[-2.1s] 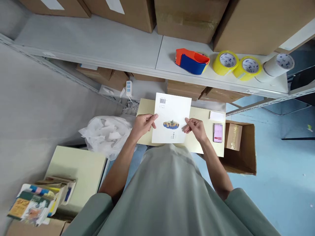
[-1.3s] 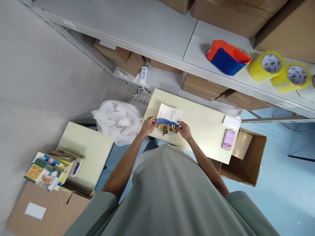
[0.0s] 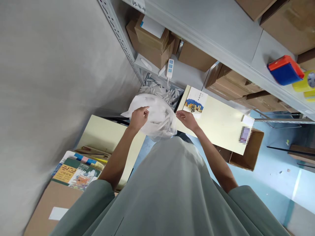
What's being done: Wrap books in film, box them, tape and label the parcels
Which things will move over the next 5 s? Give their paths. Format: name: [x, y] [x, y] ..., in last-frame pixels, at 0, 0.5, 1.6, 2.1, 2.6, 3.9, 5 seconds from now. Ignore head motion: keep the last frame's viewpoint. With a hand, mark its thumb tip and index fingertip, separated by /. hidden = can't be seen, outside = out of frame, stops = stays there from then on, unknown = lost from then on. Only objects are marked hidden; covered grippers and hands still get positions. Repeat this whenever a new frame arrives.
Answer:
white wrapping film sheet: [147, 108] [145, 112] [144, 112] [162, 114] [187, 103] [202, 122] [204, 123]
left hand: [147, 113]/[150, 108] [135, 111]/[131, 114] [131, 106]/[128, 111] unknown
right hand: [177, 116]/[175, 115] [161, 118]/[159, 115] [170, 117]/[167, 118] [179, 112]/[177, 110] [225, 110]/[227, 112] [227, 129]/[226, 134] [222, 126]/[226, 120]

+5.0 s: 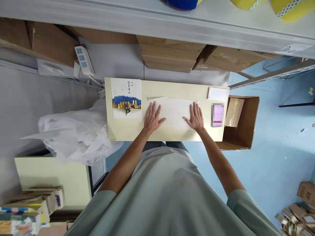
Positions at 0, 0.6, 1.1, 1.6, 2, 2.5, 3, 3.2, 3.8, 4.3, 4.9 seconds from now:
white wrapping film sheet: [173, 113] [174, 113] [188, 110] [188, 110] [188, 110] [188, 110] [188, 110] [188, 110] hidden hidden hidden
white wrapping film sheet: hidden hidden hidden outside outside [87, 124] [156, 127] [168, 125] [169, 115] [170, 115] [167, 115]
left hand: [167, 118]/[161, 106] [164, 118]/[159, 104] [81, 132]/[63, 127] [25, 154]/[22, 168] [27, 146]/[25, 148] [86, 118]/[87, 120] [127, 104]/[115, 108] [132, 101]/[128, 105] [137, 103]/[136, 107] [158, 117]/[151, 106] [149, 120]/[145, 109]
right hand: [183, 117]/[190, 105] [169, 118]/[176, 105] [111, 133]/[109, 120] [45, 146]/[49, 140] outside [137, 108]/[140, 109] [196, 123]/[193, 119] [202, 123]/[203, 116] [200, 113]/[199, 114] [184, 116]/[191, 108] [177, 122]/[183, 110]

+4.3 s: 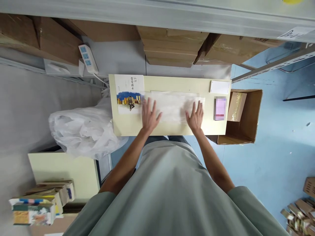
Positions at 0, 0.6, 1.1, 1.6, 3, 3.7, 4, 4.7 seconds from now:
white book with blue cityscape cover: [130, 94] [130, 94] [130, 94] [119, 91] [178, 112] stops
white wrapping film sheet: [173, 108] [170, 109] [168, 109] [168, 109] [171, 111] [166, 111] [164, 111] [170, 109]
left hand: [161, 111]/[154, 101] [153, 114]/[148, 104] [128, 105]/[118, 104] [112, 100]/[110, 103] [168, 117]/[166, 115] [167, 116]/[165, 113] unknown
right hand: [186, 110]/[193, 102] [180, 116]/[185, 104] [138, 118]/[138, 107] [136, 114]/[135, 107] [195, 116]/[197, 116] [182, 113]/[182, 113] stops

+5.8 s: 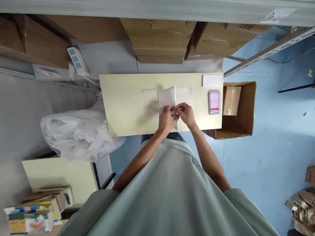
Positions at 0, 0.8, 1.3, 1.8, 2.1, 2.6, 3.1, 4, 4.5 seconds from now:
white book with blue cityscape cover: [167, 105] [149, 102] [152, 103] [152, 103] [152, 103] [146, 102] [122, 96] [118, 100] [118, 100]
white wrapping film sheet: [183, 98] [178, 104] [168, 101] [150, 103] [151, 103] [146, 102] [122, 96] [118, 100] [118, 100]
white wrapping film sheet: [167, 104] [149, 102] [152, 103] hidden hidden hidden hidden hidden hidden
left hand: [177, 114]/[174, 109] [139, 107]/[138, 102] [142, 108]/[141, 103] [141, 104]/[141, 108] [140, 106]/[140, 107] [134, 106]/[136, 106] [111, 103]/[111, 100] [61, 187]/[76, 172] outside
right hand: [175, 106]/[176, 108] [191, 106]/[195, 105] [172, 105]/[174, 107] [139, 108]/[140, 110] [153, 106]/[152, 104] [155, 104]/[157, 99] [135, 101]/[135, 92] [95, 159]/[104, 148] outside/[88, 228]

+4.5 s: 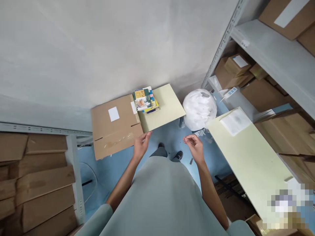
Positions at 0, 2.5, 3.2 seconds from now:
brown cardboard box with white labels: [116, 126] hidden [191, 147]
right hand: [186, 138]/[186, 139] [125, 139]/[131, 137] [226, 178]/[227, 170]

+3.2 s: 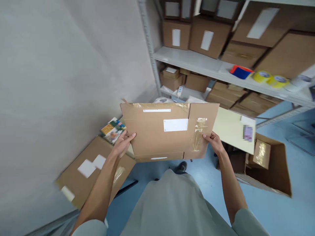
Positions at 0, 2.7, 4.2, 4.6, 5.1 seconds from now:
brown cardboard box with white labels: [168, 130] [235, 99] [238, 94] [236, 97] [236, 97]
right hand: [203, 135]/[203, 132] [259, 100]/[255, 101] [261, 101]/[259, 107] [257, 104]/[261, 104] [258, 102]/[258, 100]

